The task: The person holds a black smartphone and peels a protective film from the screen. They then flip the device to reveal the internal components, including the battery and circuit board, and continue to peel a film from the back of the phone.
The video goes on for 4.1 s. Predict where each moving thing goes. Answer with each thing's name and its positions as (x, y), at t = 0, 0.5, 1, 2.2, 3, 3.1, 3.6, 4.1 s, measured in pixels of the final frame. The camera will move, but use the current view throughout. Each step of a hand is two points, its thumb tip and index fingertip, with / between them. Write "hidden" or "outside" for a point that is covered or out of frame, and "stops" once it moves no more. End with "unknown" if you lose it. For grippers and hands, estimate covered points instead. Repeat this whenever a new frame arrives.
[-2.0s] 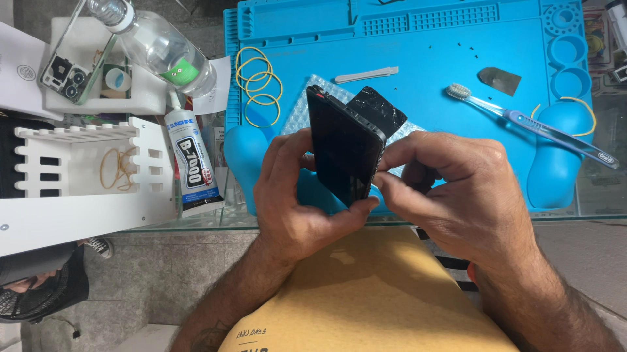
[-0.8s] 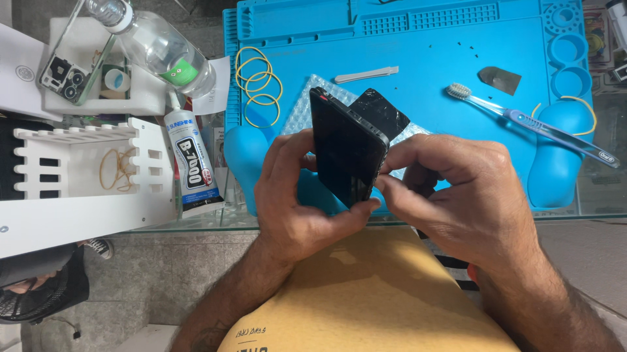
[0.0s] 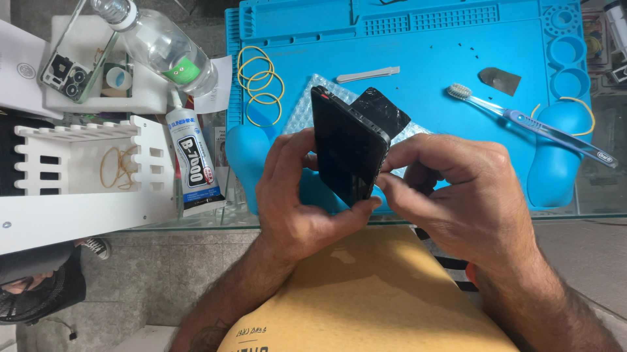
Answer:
black smartphone with open back: (350, 146) (351, 148) (327, 152) (326, 203) (331, 195) (330, 195) (334, 191) (464, 124)
left hand: (375, 198)/(319, 132) (376, 201)/(322, 133) (364, 210)/(318, 134) (332, 198)/(351, 163) (326, 196)/(340, 160) (322, 199)/(341, 160) (349, 227)/(342, 152) (492, 195)/(481, 95)
right hand: (379, 176)/(385, 174) (382, 178)/(389, 179) (374, 192)/(366, 188) (334, 251)/(332, 209) (356, 239)/(343, 204) (356, 239)/(343, 203) (362, 234)/(347, 194) (454, 203)/(501, 116)

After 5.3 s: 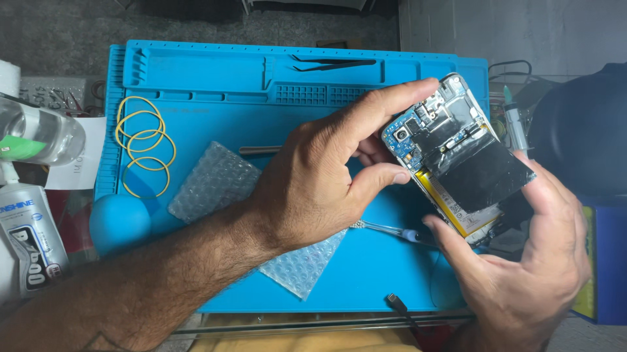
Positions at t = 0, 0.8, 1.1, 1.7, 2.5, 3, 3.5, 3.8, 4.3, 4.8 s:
black smartphone with open back: (455, 161) (457, 170) (457, 170) (451, 172) (455, 176) (467, 209) (466, 204) stops
left hand: (400, 177)/(429, 87) (393, 184)/(434, 99) (392, 184)/(434, 100) (399, 185)/(433, 101) (404, 191)/(428, 102) (419, 188)/(421, 146) (425, 196)/(416, 161) (427, 205)/(417, 163) (420, 204)/(422, 161) (419, 202)/(420, 161)
right hand: (431, 207)/(522, 169) (430, 208)/(528, 181) (431, 208)/(526, 181) (432, 205)/(520, 181) (431, 223)/(510, 180) (495, 241)/(470, 190) (492, 232)/(481, 179) (493, 232)/(475, 181) (466, 239)/(487, 180) (467, 239)/(485, 177)

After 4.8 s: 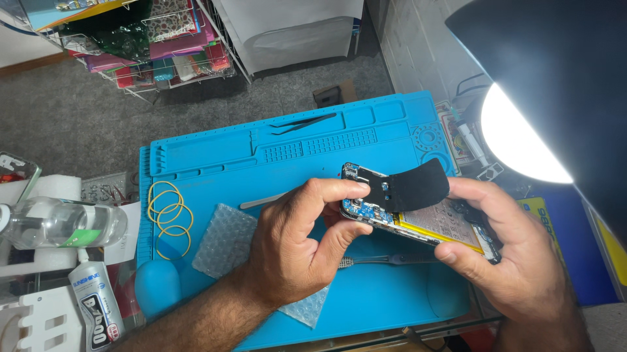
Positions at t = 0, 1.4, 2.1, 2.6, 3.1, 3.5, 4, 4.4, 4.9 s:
black smartphone with open back: (419, 214) (419, 219) (416, 214) (420, 204) (426, 200) (426, 202) (422, 202) stops
left hand: (368, 224)/(361, 193) (366, 221)/(360, 193) (362, 217)/(361, 186) (365, 218)/(362, 173) (367, 222)/(365, 178) (368, 222)/(367, 181) (368, 225)/(367, 185) stops
right hand: (442, 245)/(446, 187) (444, 245)/(434, 191) (421, 261)/(440, 193) (423, 252)/(452, 180) (417, 244)/(461, 182) (416, 238)/(464, 182) (419, 230)/(461, 184) (424, 227)/(460, 186) (422, 224)/(460, 189)

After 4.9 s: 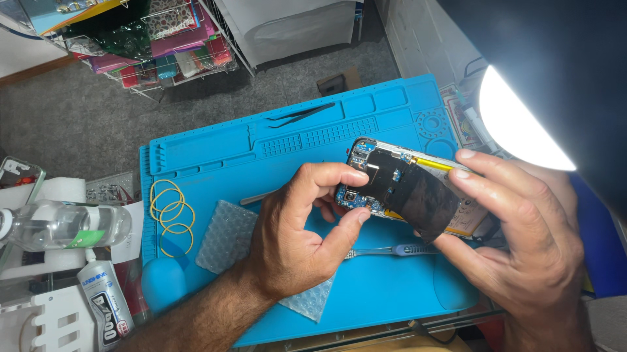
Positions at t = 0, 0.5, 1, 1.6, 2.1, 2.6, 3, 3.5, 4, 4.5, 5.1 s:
black smartphone with open back: (416, 193) (396, 215) (355, 221) (350, 218) (347, 211) (346, 212) (344, 213) (341, 210) (337, 204) (338, 202) (349, 200)
left hand: (363, 214)/(358, 180) (391, 277)/(365, 141) (384, 281)/(360, 178) (361, 246)/(366, 174) (357, 239)/(356, 169) (356, 238)/(362, 177) (345, 242)/(358, 180) (350, 239)/(354, 185) (365, 228)/(350, 180) (371, 225)/(355, 178) (382, 247)/(348, 173)
right hand: (422, 215)/(461, 178) (412, 266)/(469, 195) (396, 298)/(429, 180) (343, 231)/(347, 208) (345, 220)/(338, 204) (341, 218)/(340, 207) (339, 220)/(336, 211) (344, 220)/(335, 207) (338, 221)/(342, 232) (349, 244)/(337, 241) (418, 226)/(418, 226)

